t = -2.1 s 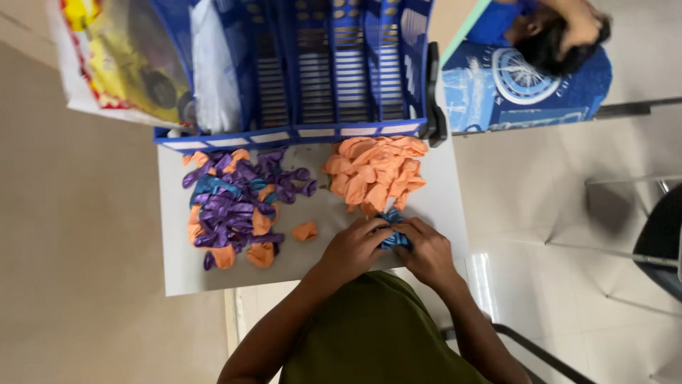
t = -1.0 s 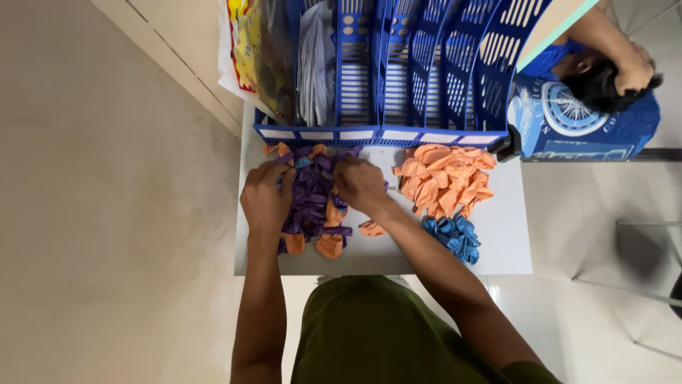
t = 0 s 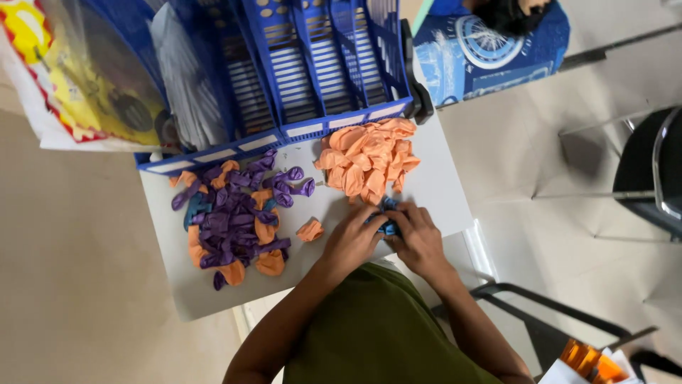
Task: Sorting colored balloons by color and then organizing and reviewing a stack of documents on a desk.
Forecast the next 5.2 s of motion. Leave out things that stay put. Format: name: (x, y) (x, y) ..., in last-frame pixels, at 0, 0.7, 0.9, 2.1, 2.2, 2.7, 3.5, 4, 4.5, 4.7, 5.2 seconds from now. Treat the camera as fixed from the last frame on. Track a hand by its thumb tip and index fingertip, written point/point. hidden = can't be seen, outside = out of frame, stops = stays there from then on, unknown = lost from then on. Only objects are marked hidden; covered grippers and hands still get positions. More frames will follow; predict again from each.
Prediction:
bunch of blue balloons: (389, 221) (417, 214) (417, 214) (408, 203) (406, 202) (398, 207) (387, 175) stops
bunch of orange balloons: (368, 158) (368, 158) (368, 158) (368, 158) (368, 158) (368, 158) (368, 158) (368, 158) (368, 158) (368, 158) (378, 106)
bunch of purple balloons: (233, 221) (233, 221) (233, 221) (233, 221) (233, 221) (233, 221) (250, 146) (234, 145) stops
orange balloon: (232, 272) (232, 272) (232, 272) (232, 272) (232, 272) (232, 272) hidden hidden (306, 146) (337, 94) hidden
orange balloon: (265, 228) (265, 228) (265, 228) (265, 228) (265, 228) (265, 228) (282, 181) (289, 158) (380, 92) hidden hidden
blue balloon: (197, 207) (216, 155) (227, 155) (388, 188) (391, 186) hidden hidden hidden hidden hidden hidden
blue balloon: (270, 205) (270, 205) (277, 173) (424, 164) (422, 166) hidden hidden hidden hidden hidden hidden
left hand: (381, 236)/(384, 220) (237, 157)/(225, 141) (248, 157)/(239, 143) (379, 205)/(379, 195) (383, 204)/(381, 194) (382, 221)/(383, 196) (294, 179)/(282, 147) (297, 221)/(291, 210) (332, 170)/(330, 163) (366, 129)/(365, 120) (368, 155)/(369, 144)
right hand: (389, 241)/(389, 212) (345, 197)/(341, 175) (321, 176)/(318, 161) (427, 192)/(419, 184) (421, 198)/(416, 189) (408, 204)/(405, 190) (306, 175)/(300, 152) (340, 175)/(331, 157) (406, 110)/(408, 109) (394, 118)/(401, 106) (388, 109)/(399, 97)

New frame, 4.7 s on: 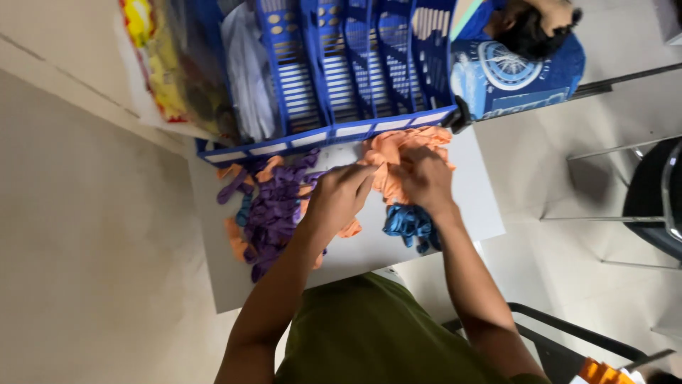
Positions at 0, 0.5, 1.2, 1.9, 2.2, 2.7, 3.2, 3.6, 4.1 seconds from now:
bunch of orange balloons: (405, 158) (392, 177) (359, 229) (359, 229) (322, 269) (318, 282) stops
orange balloon: (351, 228) (351, 228) (351, 228) (294, 272) (334, 226) hidden hidden hidden hidden
orange balloon: (319, 259) (319, 259) (319, 259) (302, 278) hidden hidden hidden hidden hidden
orange balloon: hidden (285, 244) (285, 244) (285, 244) (285, 244) (285, 244) (285, 244) (285, 244) (303, 231)
left hand: (372, 178)/(371, 170) (368, 199)/(370, 189) (260, 248)/(259, 243) (310, 273)/(302, 276) (345, 224)/(339, 219) (271, 229)/(271, 216) (272, 220)/(268, 212) (267, 222)/(264, 213) (299, 239)/(296, 238)
right hand: (395, 167)/(402, 158) (393, 161)/(404, 152) (351, 210)/(348, 197) (356, 238)/(348, 228) (376, 203)/(377, 197) (338, 214)/(345, 200) (296, 216)/(297, 205) (309, 213)/(309, 208) (306, 219)/(303, 209)

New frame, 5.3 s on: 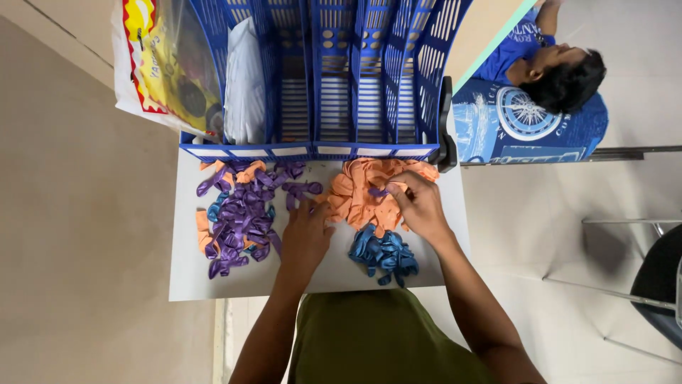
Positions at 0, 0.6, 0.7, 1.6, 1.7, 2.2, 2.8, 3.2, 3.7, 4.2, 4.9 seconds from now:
bunch of orange balloons: (373, 192) (373, 192) (373, 192) (401, 191) (404, 191) (456, 184) stops
orange balloon: (204, 231) (204, 231) (204, 231) (204, 231) (204, 231) (204, 231) (240, 200) (226, 182) (283, 136) (291, 128) (351, 177)
orange balloon: (250, 172) (250, 172) (250, 172) (250, 172) (250, 172) (250, 172) (250, 172) (322, 147) (370, 148) (451, 142) hidden
orange balloon: (213, 166) (213, 166) (213, 166) (213, 166) (213, 166) (213, 166) (213, 166) (213, 166) (277, 124) (285, 105) (346, 169)
purple balloon: (377, 192) (335, 203) (331, 194) hidden hidden hidden hidden hidden hidden hidden hidden
left hand: (334, 231)/(327, 204) (333, 205)/(334, 195) (327, 198)/(324, 185) (377, 204)/(389, 179) (372, 209)/(387, 180) (367, 236)/(360, 195) (286, 197)/(280, 179) (274, 167)/(273, 163) (288, 144)/(288, 138) (288, 162)/(285, 159) (363, 194)/(360, 190)
right hand: (390, 186)/(389, 185) (404, 183)/(404, 177) (416, 178)/(417, 171) (396, 199)/(410, 167) (397, 203)/(413, 165) (397, 214)/(413, 178) (336, 158)/(346, 143) (321, 148)/(329, 145) (375, 155)/(374, 154) (447, 152)/(449, 147) (365, 206)/(365, 188)

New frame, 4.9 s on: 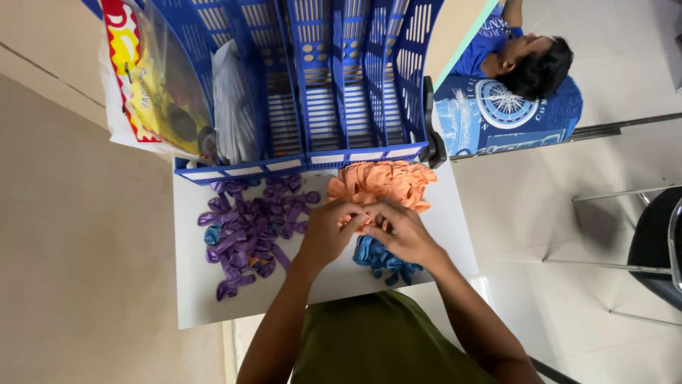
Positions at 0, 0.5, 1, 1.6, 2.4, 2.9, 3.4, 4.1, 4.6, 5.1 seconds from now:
bunch of orange balloons: (382, 187) (368, 206) (358, 201) (358, 211) (353, 211) (349, 219) (345, 222) (356, 243) stops
left hand: (364, 217)/(360, 213) (350, 202)/(347, 198) (318, 233)/(314, 209) (322, 226)/(329, 203) (366, 217)/(354, 188) (331, 241)/(327, 212) (338, 236)/(331, 206) (307, 232)/(307, 222) (320, 224)/(330, 205) (303, 232)/(310, 223)
right hand: (367, 229)/(365, 211) (387, 197)/(384, 182) (392, 205)/(402, 178) (383, 214)/(393, 180) (368, 208)/(371, 187) (371, 209)/(376, 194) (374, 209)/(382, 195) (324, 245)/(320, 230) (368, 219)/(366, 207) (370, 219)/(373, 203)

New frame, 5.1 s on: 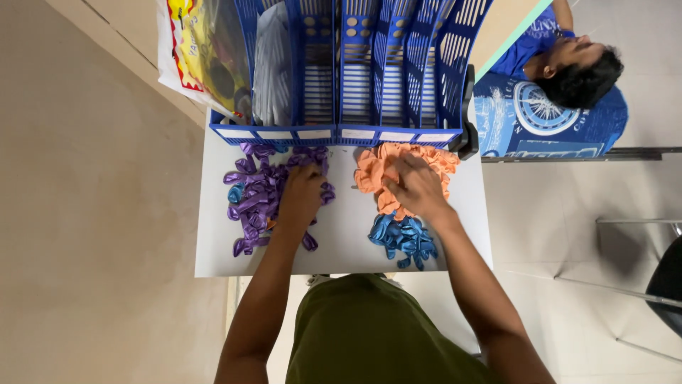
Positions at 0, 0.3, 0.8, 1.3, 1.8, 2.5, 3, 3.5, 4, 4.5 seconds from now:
bunch of blue balloons: (404, 240) (404, 240) (404, 240) (404, 240) (404, 240) (404, 240) (406, 217) (427, 232) stops
blue balloon: (235, 194) (235, 194) (235, 194) (235, 194) (246, 186) (301, 198) (385, 206) hidden hidden hidden
blue balloon: hidden hidden hidden hidden (356, 177) (397, 191) (409, 201) hidden hidden hidden
blue balloon: (281, 148) (281, 148) (281, 148) (281, 148) (281, 148) (281, 148) (281, 148) (305, 166) (327, 184) (351, 203)
left hand: (317, 190)/(325, 181) (302, 196)/(306, 185) (250, 181)/(250, 162) (277, 189)/(270, 166) (287, 194)/(289, 179) (333, 196)/(330, 187) (395, 214)/(398, 201) (284, 150)/(281, 134) (292, 147)/(287, 138) (294, 220)/(292, 207)
right hand: (388, 178)/(393, 162) (383, 183)/(390, 166) (350, 186)/(354, 168) (346, 182)/(350, 171) (373, 174)/(376, 168) (413, 188)/(411, 183) (419, 207)/(415, 197) (336, 165)/(338, 156) (322, 141)/(318, 133) (431, 192)/(432, 182)

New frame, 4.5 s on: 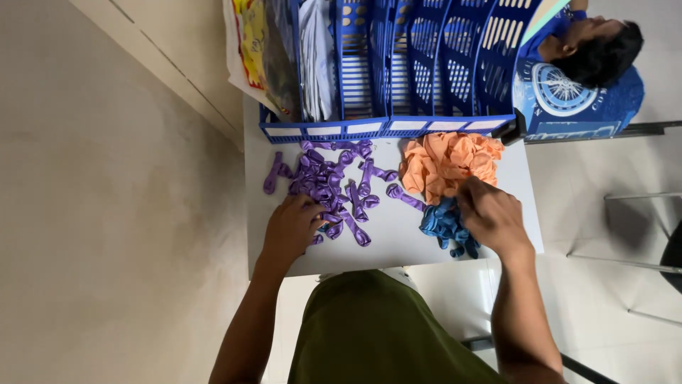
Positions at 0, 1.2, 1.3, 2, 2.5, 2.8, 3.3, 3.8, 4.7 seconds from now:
orange balloon: hidden (361, 225) (377, 213) (445, 205) hidden hidden hidden hidden hidden
blue balloon: hidden (325, 234) (323, 233) (333, 240) (341, 244) (346, 247) (396, 240) (391, 240) hidden
left hand: (324, 224)/(321, 211) (314, 229)/(318, 215) (315, 226)/(318, 215) (328, 249)/(325, 240) (310, 244)/(307, 240) (335, 245)/(333, 237) (290, 257)/(288, 247) (299, 248)/(294, 243) (296, 242)/(295, 237)
right hand: (460, 197)/(462, 188) (364, 217)/(362, 212) (377, 209)/(374, 203) (425, 202)/(425, 189) (386, 227)/(389, 218) (348, 256)/(351, 233) (399, 236)/(399, 227) (391, 251)/(396, 228) (350, 233)/(354, 228)

